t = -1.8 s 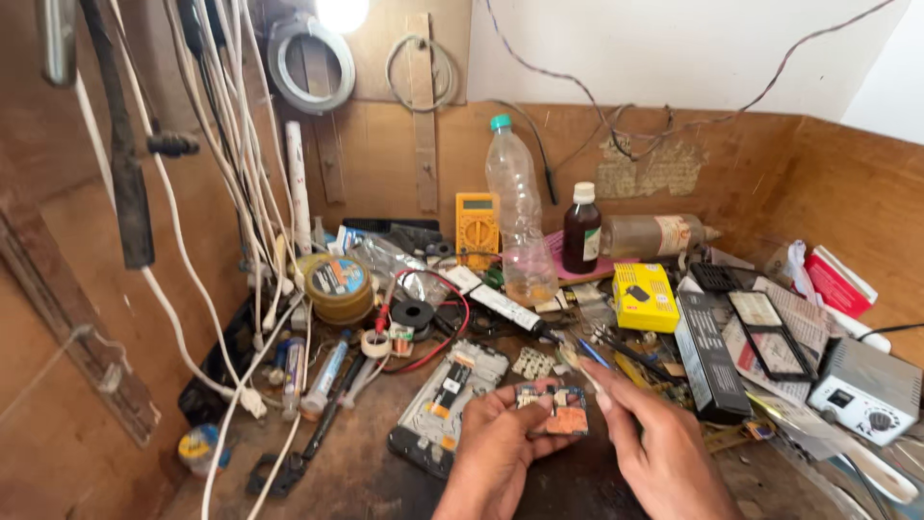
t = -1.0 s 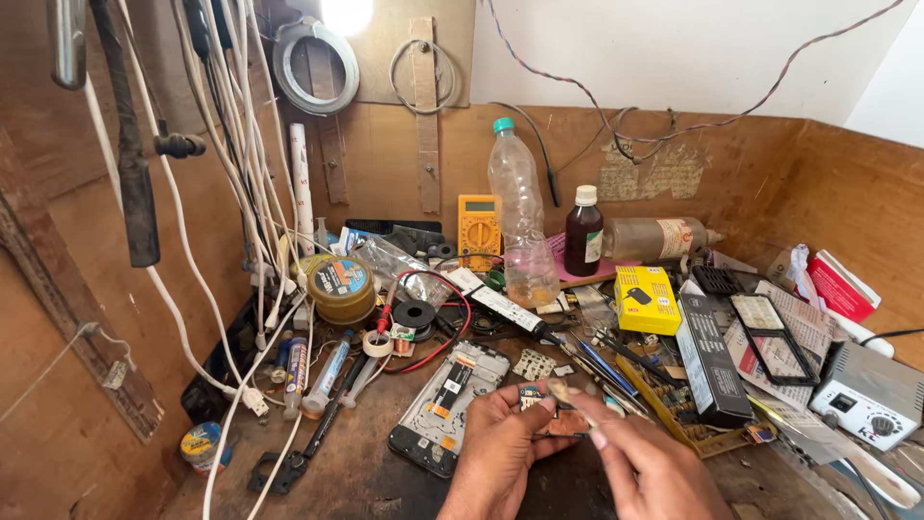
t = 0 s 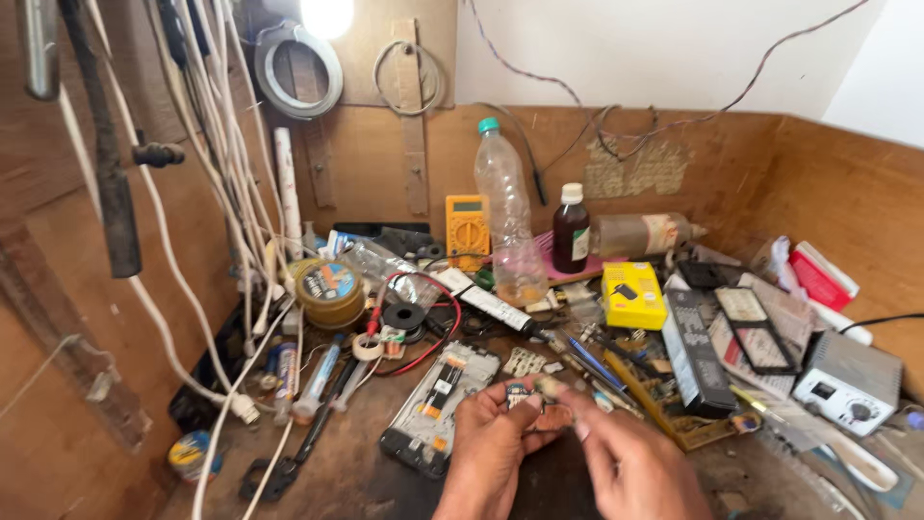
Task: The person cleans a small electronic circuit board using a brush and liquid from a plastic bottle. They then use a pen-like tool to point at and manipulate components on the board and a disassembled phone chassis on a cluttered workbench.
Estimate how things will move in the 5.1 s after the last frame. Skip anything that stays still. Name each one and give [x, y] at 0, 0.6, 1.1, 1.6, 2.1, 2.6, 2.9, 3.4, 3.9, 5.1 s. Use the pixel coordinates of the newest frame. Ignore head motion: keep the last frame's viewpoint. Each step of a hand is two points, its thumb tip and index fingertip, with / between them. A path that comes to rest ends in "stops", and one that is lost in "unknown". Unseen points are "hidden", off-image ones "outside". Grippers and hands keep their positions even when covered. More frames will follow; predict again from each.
small circuit board: [539, 406] [535, 401] [533, 400] [534, 401] [532, 398] [534, 392] [529, 390] [533, 386] [511, 404] [530, 362]
green and white toothbrush: [573, 409] [595, 389] [566, 412] [570, 406] [575, 411] [655, 350] [655, 335] [638, 370] stops
toothbrush with black and white handle: hidden hidden [630, 408] [630, 408] [630, 408] [630, 408] [630, 408] [622, 395] [640, 359] [602, 385]
left hand: [536, 393]/[542, 377] [533, 391]/[542, 373] [531, 390]/[541, 374] [530, 393]/[536, 373] [531, 388]/[538, 368] [493, 353]/[531, 366] [477, 352]/[525, 364] [523, 379]/[520, 357] [475, 340]/[527, 355] [510, 364]/[523, 346]
right hand: [588, 426]/[571, 384] [601, 399]/[596, 368] [580, 430]/[562, 389] [582, 412]/[566, 370] [592, 428]/[576, 383] [664, 362]/[663, 338] [658, 348]/[657, 319] [625, 409]/[634, 392] [659, 376]/[660, 374] [607, 403]/[600, 368]

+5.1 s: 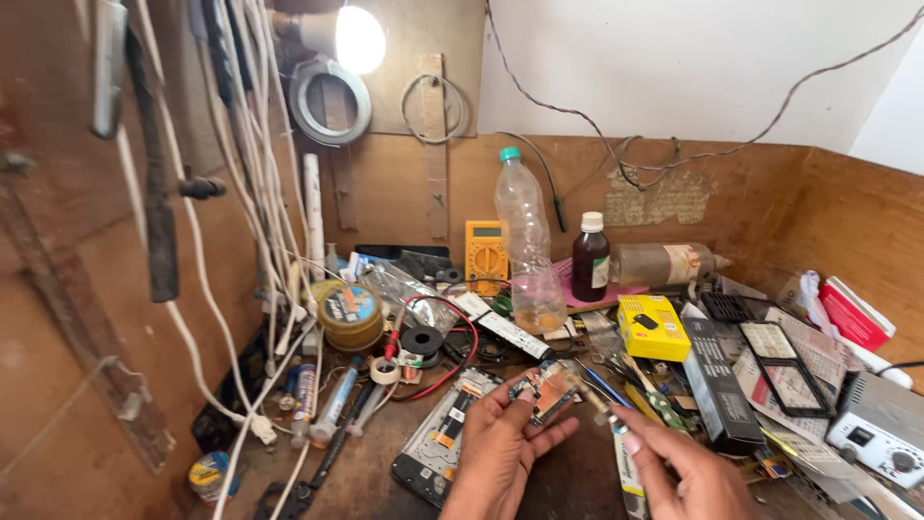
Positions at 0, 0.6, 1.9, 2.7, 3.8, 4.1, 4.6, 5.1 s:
toothbrush with black and white handle: [621, 429] [577, 461] [613, 464] [604, 466] [608, 461] [579, 477] [602, 461] [601, 466]
left hand: [526, 396]/[540, 377] [517, 399]/[529, 382] [525, 402]/[541, 380] [519, 399]/[532, 376] [508, 392]/[536, 375] [507, 393]/[533, 375] [509, 397]/[535, 378] [515, 397]/[541, 381]
right hand: [626, 442]/[619, 405] [595, 484]/[579, 441] [621, 485]/[614, 462] [621, 487]/[604, 449] [619, 476]/[605, 438] [600, 497]/[582, 456] [624, 489]/[608, 453] [626, 489]/[612, 453]

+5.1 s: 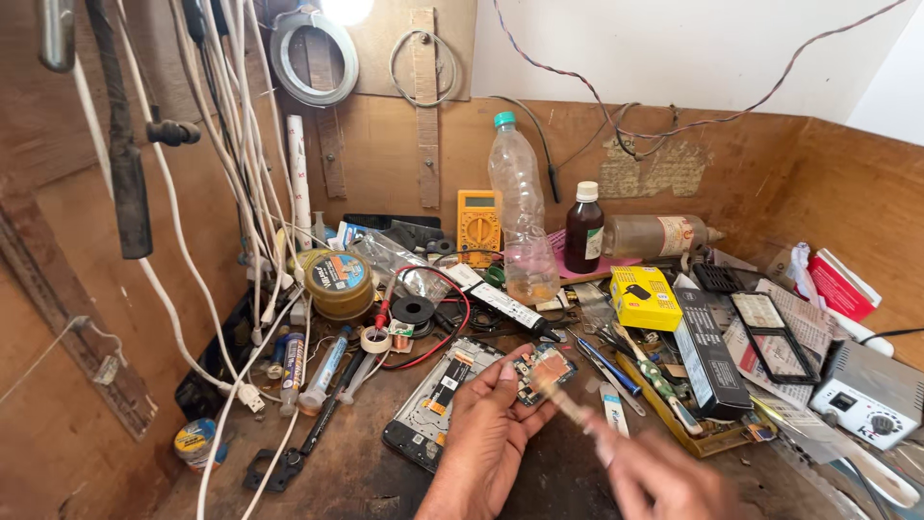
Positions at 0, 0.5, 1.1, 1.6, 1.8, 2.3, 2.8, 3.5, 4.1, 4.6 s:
toothbrush with black and white handle: [595, 428] [625, 412] [604, 427] [596, 429] [595, 432] [628, 401] [635, 393] [633, 398] [632, 398] [637, 404]
left hand: [508, 364]/[534, 348] [509, 363]/[535, 350] [506, 364]/[532, 352] [506, 368]/[530, 353] [508, 369]/[531, 355] [506, 364]/[529, 351] [472, 352]/[533, 354] [527, 383]/[541, 355] [470, 349]/[538, 359] [478, 351]/[538, 360]
right hand: [616, 452]/[603, 418] [640, 446]/[623, 405] [620, 450]/[604, 403] [612, 459]/[597, 413] [605, 453]/[592, 424] [636, 424]/[633, 385] [634, 412]/[642, 379] [630, 414]/[643, 390] stops

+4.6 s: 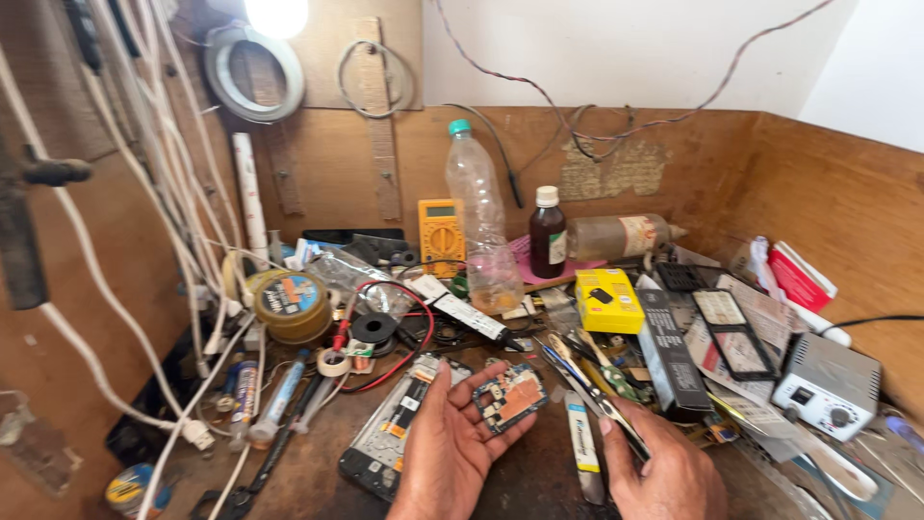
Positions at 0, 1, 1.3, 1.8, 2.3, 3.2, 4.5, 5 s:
small circuit board: [510, 397] [520, 399] [518, 399] [520, 397] [532, 373] [554, 347] [544, 369] [544, 369]
toothbrush with black and white handle: [605, 409] [546, 421] [539, 417] [632, 366] [644, 396] [654, 410] stops
disassembled phone chassis: [399, 426] [399, 426] [399, 426] [399, 426] [399, 426] [399, 426] [416, 426] [421, 420]
left hand: [441, 366]/[504, 370] [509, 416]/[519, 381] [509, 413]/[520, 381] [504, 414]/[501, 372] [521, 376]/[511, 355] [537, 349]/[515, 342] [443, 455]/[365, 396] [409, 401]/[393, 395]
right hand: [599, 417]/[612, 394] [556, 439]/[537, 388] [554, 441]/[538, 401] [636, 398]/[646, 353] [662, 434]/[656, 376] [649, 420]/[665, 380] [646, 426]/[661, 394] [645, 427]/[658, 395]

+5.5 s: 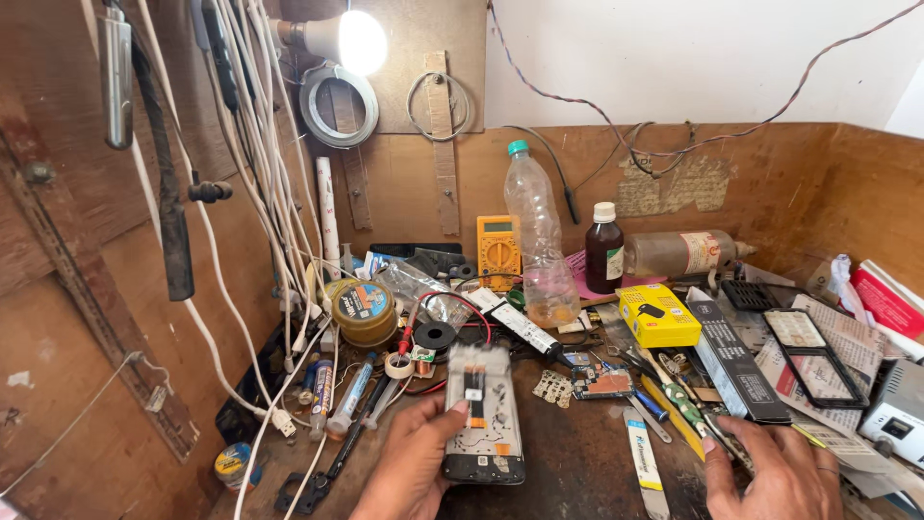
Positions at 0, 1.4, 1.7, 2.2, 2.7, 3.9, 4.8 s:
toothbrush with black and white handle: [719, 433] [675, 383] [665, 374] hidden hidden hidden [742, 448]
disassembled phone chassis: [482, 415] [510, 418] [507, 418] [510, 418] [520, 423] [481, 427] [483, 422]
blue pen-like screwdriver: [647, 400] [647, 400] [647, 400] [650, 389] [662, 399] [655, 440] [585, 376]
left hand: [465, 406]/[476, 404] [525, 477]/[479, 412] [521, 474]/[480, 413] [522, 470]/[483, 412] [471, 448]/[495, 391] [509, 459]/[472, 378] [515, 450]/[483, 379]
right hand: [713, 455]/[727, 421] [671, 418]/[665, 396] [663, 417]/[673, 412] [664, 416]/[692, 404] [667, 398]/[668, 383] [676, 436]/[673, 419] [586, 389]/[592, 319]

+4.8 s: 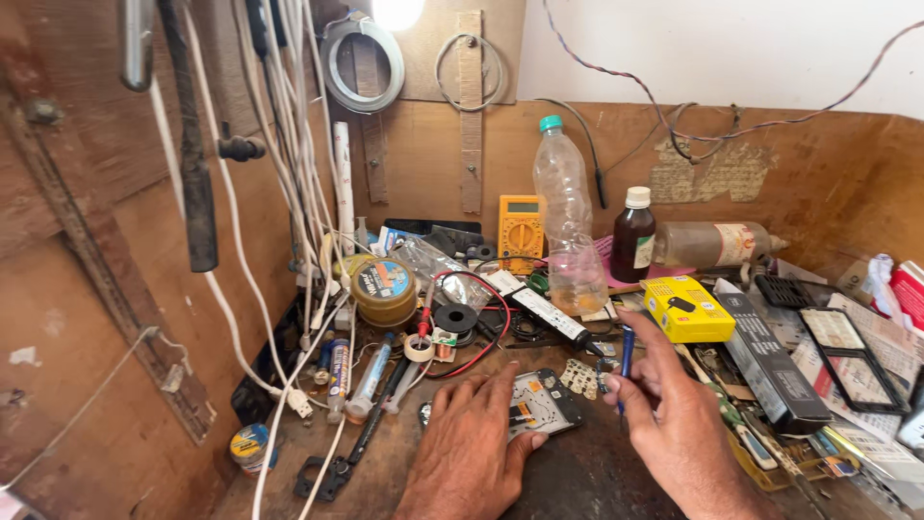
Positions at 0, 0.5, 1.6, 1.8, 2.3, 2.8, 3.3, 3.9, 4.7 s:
blue pen-like screwdriver: [625, 368] [609, 361] [609, 368] [609, 368] [612, 367] [602, 362] [597, 368] [600, 365] [597, 374]
right hand: [614, 380]/[624, 308] [597, 369]/[622, 311] [595, 377]/[626, 319] [595, 378]/[625, 319] [597, 376]/[628, 320] [578, 382]/[606, 321] [583, 384]/[595, 320] [575, 390]/[606, 318] [579, 396]/[605, 321]

